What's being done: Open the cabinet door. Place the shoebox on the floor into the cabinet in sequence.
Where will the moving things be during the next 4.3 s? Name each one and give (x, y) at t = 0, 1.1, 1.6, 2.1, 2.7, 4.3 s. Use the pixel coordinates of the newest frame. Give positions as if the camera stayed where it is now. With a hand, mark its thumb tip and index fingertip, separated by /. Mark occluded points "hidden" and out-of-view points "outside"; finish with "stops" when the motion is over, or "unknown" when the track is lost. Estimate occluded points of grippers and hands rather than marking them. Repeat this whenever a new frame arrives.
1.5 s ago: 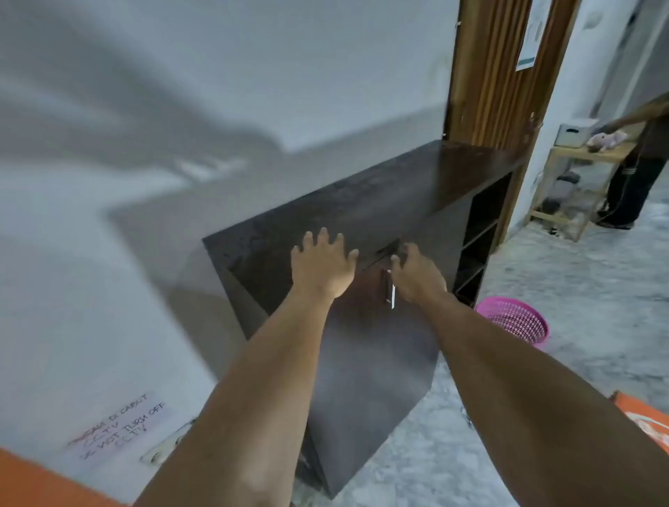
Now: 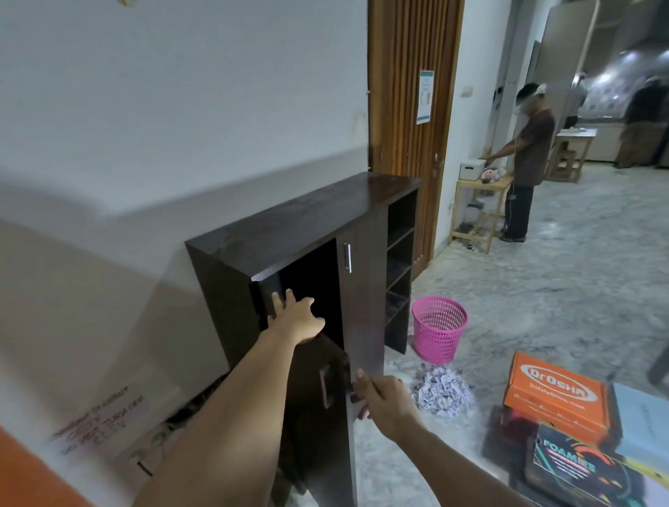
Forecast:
dark cabinet door (left leaf): (319, 423) (278, 296) stops
dark cabinet door (right leaf): (364, 293) (375, 253) (394, 254) (419, 257) (430, 259) (394, 382)
left hand: (317, 322)/(311, 299) (337, 227)/(329, 218) (335, 226)/(327, 217) (341, 227)/(327, 218) (356, 246)/(344, 215) (565, 409)/(553, 403)
right hand: (359, 370)/(358, 400) (339, 242)/(344, 244) (371, 257)/(382, 263) (434, 251)/(435, 252) (441, 247)/(469, 243) (623, 444)/(638, 460)

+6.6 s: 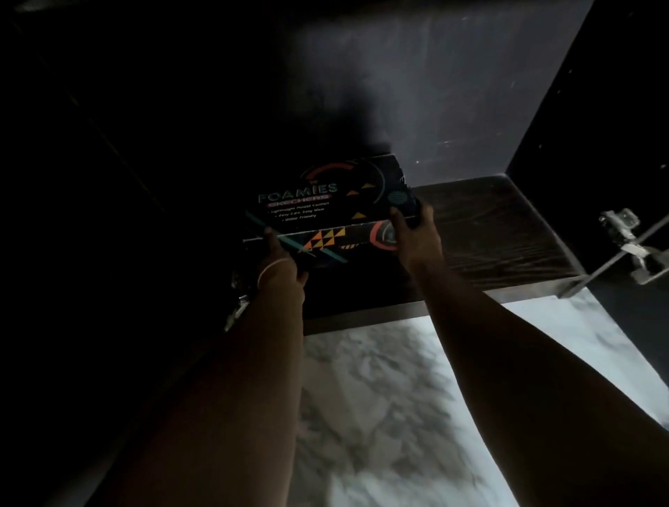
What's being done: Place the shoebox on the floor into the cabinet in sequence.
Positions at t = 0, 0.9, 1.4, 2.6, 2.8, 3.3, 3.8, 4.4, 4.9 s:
black Foamies shoebox: (326, 209) hidden hidden (359, 243) stops
tan cardboard shoebox with diamond logo: hidden hidden hidden hidden outside (421, 178) (350, 169) stops
left hand: (272, 232)/(287, 249) outside unknown
right hand: (393, 210)/(408, 201) outside unknown

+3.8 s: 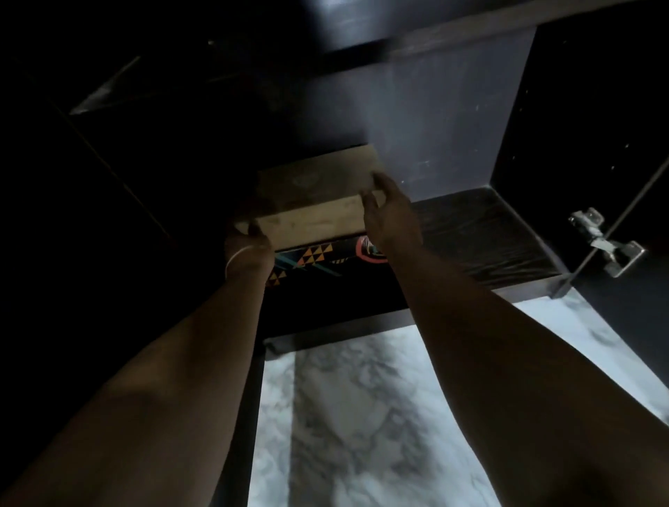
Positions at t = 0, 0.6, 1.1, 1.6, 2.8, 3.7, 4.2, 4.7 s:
tan cardboard shoebox with diamond logo: (314, 197) (310, 211) stops
dark grey Onitsuka Tiger shoebox: (0, 0) (0, 0) (0, 0) hidden hidden (372, 166) (306, 149) (300, 155)
left hand: (250, 220)/(234, 222) (356, 270)/(351, 260) outside unknown
right hand: (365, 187)/(373, 170) (445, 279)/(446, 283) outside unknown

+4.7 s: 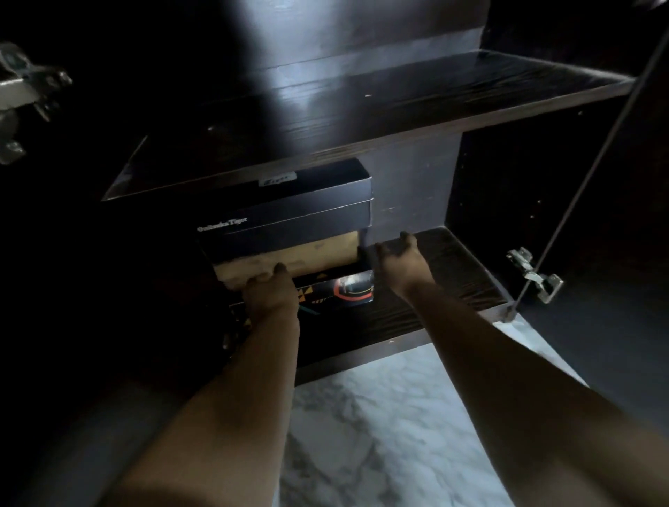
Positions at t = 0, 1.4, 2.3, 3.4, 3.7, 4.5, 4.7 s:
white and red Skechers Arch Fit shoebox: hidden hidden outside (433, 253) (431, 255) hidden hidden

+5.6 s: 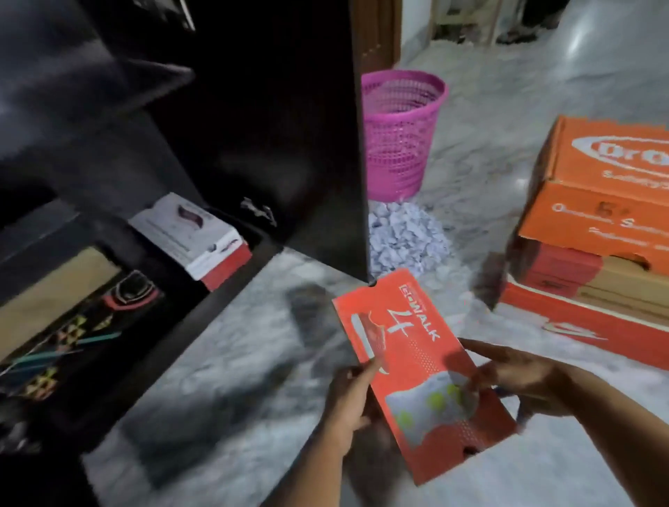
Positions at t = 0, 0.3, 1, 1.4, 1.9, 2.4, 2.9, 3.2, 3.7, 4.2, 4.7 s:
red GoWalk 4 shoebox: (420, 371) (227, 285) (147, 207) (142, 205) (158, 208) stops
orange Dr Osha shoebox: (606, 188) (606, 188) (606, 188) (606, 188) (606, 188) (606, 188) (600, 196) (614, 230) (425, 285) outside outside
left hand: (389, 359)/(389, 369) (204, 297)/(207, 303) (142, 213)/(131, 218) (145, 213)/(134, 219) (273, 302)/(269, 310) (514, 212)/(499, 218) (570, 178)/(540, 190) (557, 210)/(541, 204) (164, 353)/(154, 333) unknown
right hand: (481, 391)/(453, 342) (287, 302)/(285, 274) (169, 196)/(183, 186) (178, 196)/(188, 185) (287, 268)/(292, 265) (657, 225)/(641, 228) outside outside outside outside outside

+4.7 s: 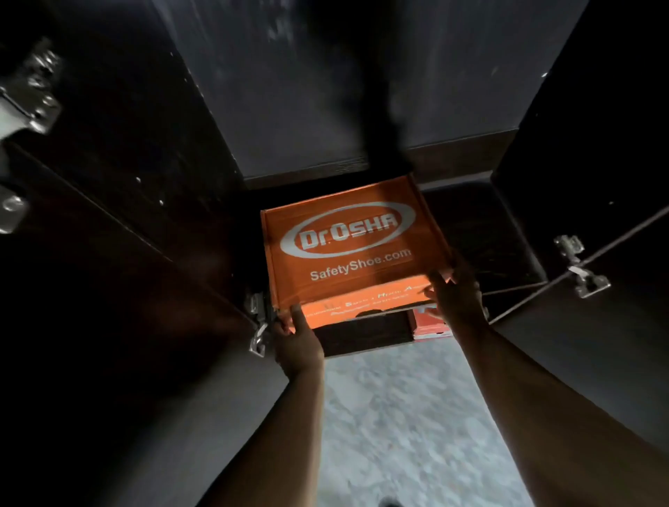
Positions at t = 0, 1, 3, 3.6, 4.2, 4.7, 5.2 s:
orange Dr Osha shoebox: (353, 249) hidden (379, 299) (379, 299) (379, 299) hidden hidden
tan and red Skechers Performance shoebox: outside outside (448, 447) (333, 219) (324, 200) hidden hidden
left hand: (294, 299)/(294, 315) outside outside/(410, 501) (274, 256)/(251, 260) (267, 255)/(263, 275) outside outside
right hand: (424, 267)/(442, 251) outside outside (404, 231)/(425, 204) (405, 214)/(428, 208) outside outside

